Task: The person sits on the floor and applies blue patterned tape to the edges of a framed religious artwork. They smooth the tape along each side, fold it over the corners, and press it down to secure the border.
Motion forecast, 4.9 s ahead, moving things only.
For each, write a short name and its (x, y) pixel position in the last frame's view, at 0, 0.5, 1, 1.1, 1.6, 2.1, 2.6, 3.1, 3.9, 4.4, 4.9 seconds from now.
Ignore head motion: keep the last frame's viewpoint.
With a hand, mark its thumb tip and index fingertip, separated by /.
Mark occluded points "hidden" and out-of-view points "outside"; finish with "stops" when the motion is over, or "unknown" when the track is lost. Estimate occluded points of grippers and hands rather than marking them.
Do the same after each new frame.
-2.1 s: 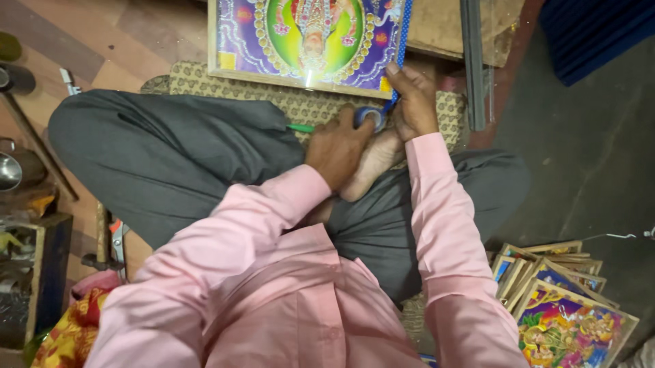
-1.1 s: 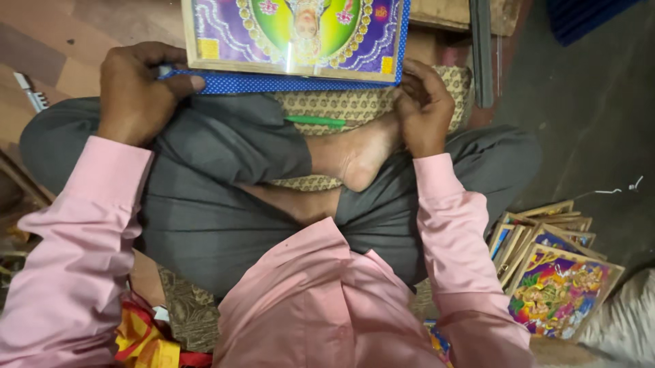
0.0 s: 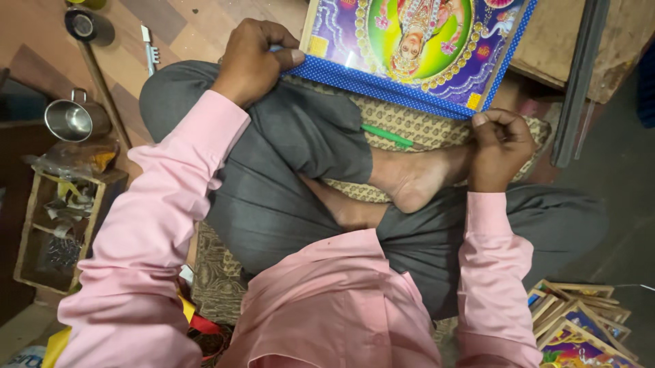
framed religious artwork: (414, 31) (412, 35) (417, 23) (416, 24) (415, 29) (416, 31) outside (489, 7) (603, 174) (582, 192) (542, 210)
roll of blue dotted tape: (276, 50) (276, 49) hidden hidden hidden hidden hidden (371, 155) (643, 329) outside outside
left hand: (298, 58)/(294, 49) (299, 57)/(294, 50) (301, 59)/(297, 56) (301, 60)/(299, 57) (304, 60)/(303, 56) (307, 59)/(306, 57) (310, 62)/(310, 58) (387, 127)/(386, 125) (347, 14)/outside (365, 73)/(384, 74) (404, 147)/(405, 126)
right hand: (478, 117)/(488, 116) (477, 117)/(488, 115) (475, 116)/(486, 98) (476, 116)/(486, 97) (494, 99)/(496, 90) (347, 64)/(372, 64) (372, 67)/(372, 57) (454, 111)/(467, 90) (603, 251)/(615, 201) (617, 161)/(629, 124) outside

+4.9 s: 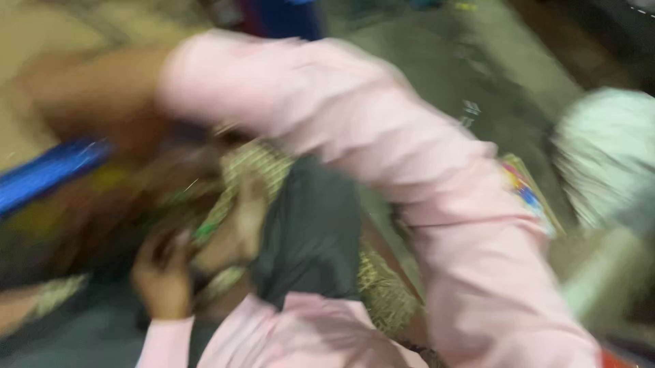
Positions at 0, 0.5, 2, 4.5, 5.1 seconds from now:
framed religious artwork: (107, 204) (94, 204) (99, 200) hidden (62, 193)
roll of blue dotted tape: (238, 129) (218, 99) (214, 89) hidden (216, 72)
left hand: (179, 236)/(171, 226) (72, 145)/(37, 133) (78, 113)/(50, 111) unknown
right hand: (180, 158)/(165, 146) (144, 143)/(107, 133) (122, 138)/(71, 128) (256, 104)/(263, 99) (271, 83)/(269, 84)

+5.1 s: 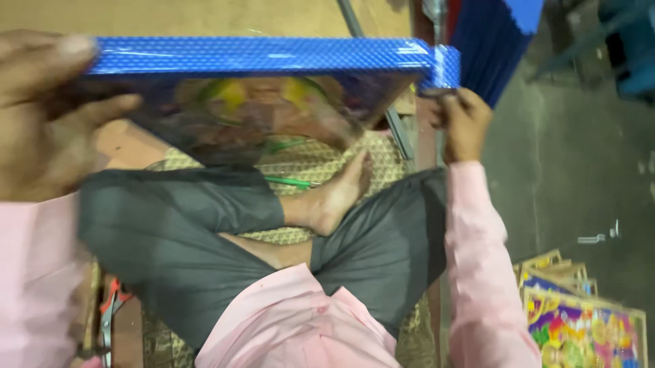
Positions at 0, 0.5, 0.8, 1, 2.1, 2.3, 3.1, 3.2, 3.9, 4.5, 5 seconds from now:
framed religious artwork: (256, 102) (260, 145) (258, 152) (256, 153) (251, 167) (249, 169) (252, 168) (258, 165) (270, 119) (260, 113) (237, 127)
roll of blue dotted tape: (442, 68) (436, 142) (429, 159) (428, 162) (416, 178) (414, 179) (422, 176) (429, 167) (341, 76) (368, 81) (430, 92)
thin clear plastic strip: hidden (321, 85) (285, 90) (282, 91) (280, 93) (282, 94) hidden hidden hidden hidden hidden
left hand: (92, 51)/(94, 54) (99, 113)/(114, 121) (109, 129)/(121, 133) (110, 132)/(123, 138) (122, 151)/(134, 154) (120, 153)/(135, 153) (120, 156)/(129, 159) (115, 152)/(122, 156) (378, 184)/(373, 185) (214, 79)/(216, 87) (105, 63)/(110, 77)
right hand: (447, 96)/(444, 96) (380, 201)/(378, 160) (359, 209)/(355, 171) (350, 206)/(346, 170) (303, 217)/(290, 206) (304, 212)/(292, 200) (468, 150)/(484, 121) (555, 123)/(597, 78) (390, 83)/(391, 74) (360, 46)/(373, 22) (224, 65)/(248, 71)

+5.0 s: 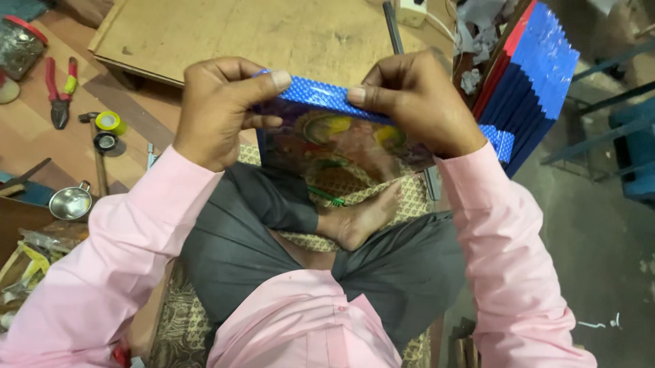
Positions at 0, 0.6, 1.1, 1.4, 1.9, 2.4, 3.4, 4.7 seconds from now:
framed religious artwork: (343, 138) (330, 146) (323, 149) (321, 152) (373, 153) (396, 183) (344, 151) (369, 138)
roll of blue dotted tape: (496, 143) (484, 155) (483, 166) (485, 163) (487, 176) (488, 186) (481, 159) (489, 144)
left hand: (277, 75)/(272, 83) (278, 86)/(274, 95) (272, 88)/(279, 90) (263, 93)/(280, 92) (357, 131)/(380, 91) (398, 161)/(418, 146) (471, 163)/(482, 146) (356, 109)/(364, 85)
right hand: (351, 94)/(360, 102) (351, 110)/(352, 92) (328, 140)/(330, 122) (325, 148)/(332, 132) (411, 146)/(442, 89) (459, 150)/(460, 155) (508, 144)/(481, 153) (494, 138)/(523, 119)

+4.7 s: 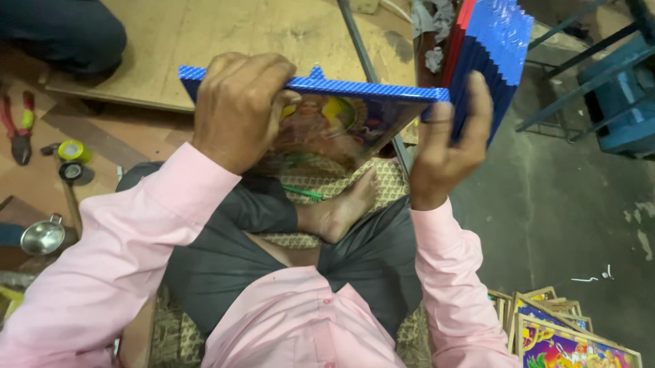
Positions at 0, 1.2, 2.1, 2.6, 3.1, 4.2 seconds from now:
framed religious artwork: (312, 123) (313, 126) (305, 138) (303, 142) (298, 147) (299, 149)
roll of blue dotted tape: (430, 110) (436, 113) (433, 118) (437, 123) (434, 128) (434, 135)
left hand: (293, 95)/(295, 68) (316, 97)/(327, 68) (320, 70)/(320, 65) (328, 82)/(326, 79) (324, 93)/(321, 99) (325, 97)/(323, 97)
right hand: (438, 104)/(462, 81) (326, 124)/(328, 82) (334, 114)/(354, 82) (322, 116)/(339, 79) (323, 125)/(334, 97) (321, 132)/(336, 105)

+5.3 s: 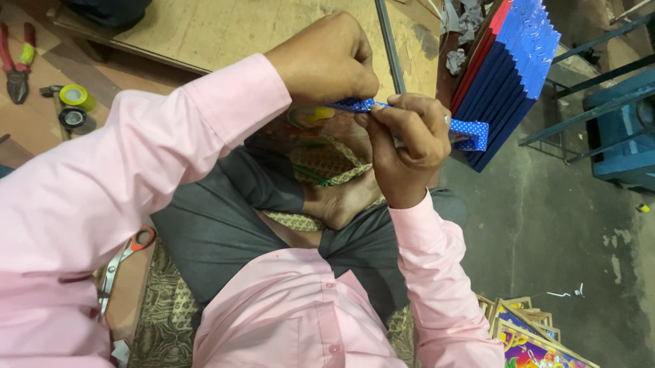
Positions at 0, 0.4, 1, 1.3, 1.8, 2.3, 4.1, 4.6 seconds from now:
framed religious artwork: (333, 131) (332, 129) (332, 130) (337, 126) (353, 117) (348, 110) (300, 84) (299, 86)
roll of blue dotted tape: (472, 136) (471, 140) (470, 141) (473, 136) (480, 125) hidden (380, 146) (359, 156)
left hand: (363, 89)/(354, 88) (365, 91)/(350, 98) (363, 94)/(360, 92) (354, 65)/(348, 58) (348, 88)/(358, 77) (302, 73)/(298, 48) (210, 60)/(204, 54) (224, 65)/(213, 47)
right hand: (362, 115)/(379, 112) (364, 118)/(380, 115) (361, 120)/(375, 96) (367, 112)/(373, 93) (391, 103)/(399, 74) (452, 104)/(454, 84) (395, 115)/(396, 119) (373, 134)/(364, 134)

